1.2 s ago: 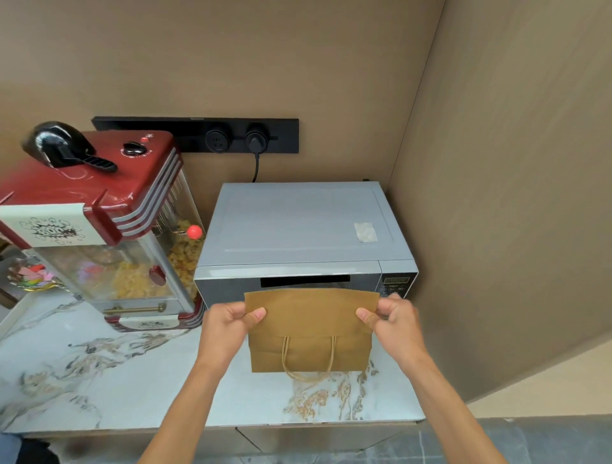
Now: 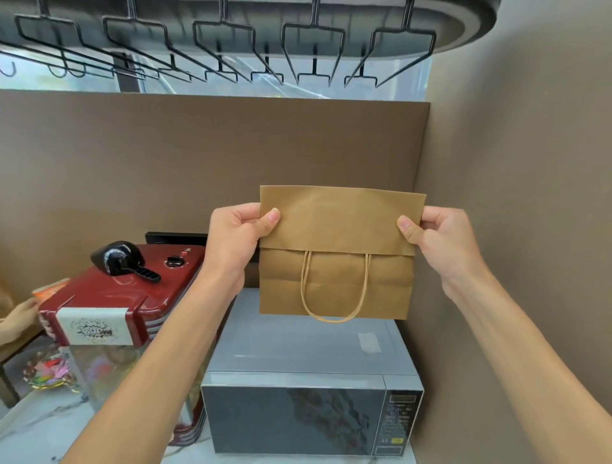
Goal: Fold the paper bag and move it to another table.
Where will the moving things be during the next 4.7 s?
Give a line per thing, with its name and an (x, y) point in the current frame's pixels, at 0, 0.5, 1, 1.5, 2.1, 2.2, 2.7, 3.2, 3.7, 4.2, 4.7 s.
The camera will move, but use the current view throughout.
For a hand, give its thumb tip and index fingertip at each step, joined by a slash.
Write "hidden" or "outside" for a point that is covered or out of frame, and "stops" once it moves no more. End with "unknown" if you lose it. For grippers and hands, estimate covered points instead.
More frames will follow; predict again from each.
brown paper bag with handles: (338, 253) (342, 274) (367, 364) hidden hidden hidden hidden outside outside outside outside
left hand: (277, 211)/(286, 208) (275, 233)/(287, 229) (275, 279)/(288, 280) outside unknown
right hand: (398, 216)/(395, 211) (399, 237)/(394, 231) (486, 306)/(476, 310) unknown

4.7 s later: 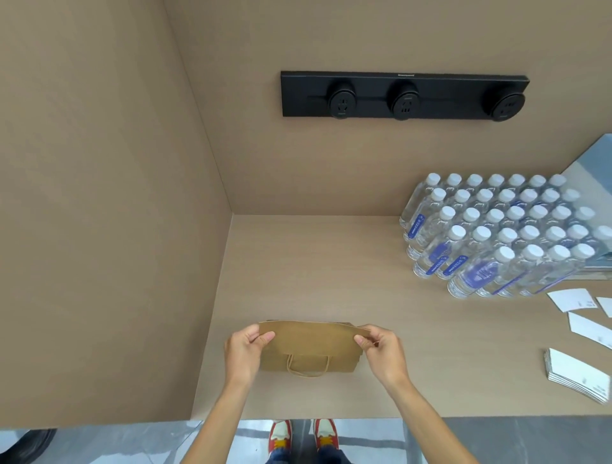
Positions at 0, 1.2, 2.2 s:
left hand: (272, 338)/(253, 344) (281, 366)/(291, 357) (246, 358)/(270, 343)
right hand: (358, 340)/(349, 337) (323, 341)/(319, 342) (373, 358)/(353, 347)

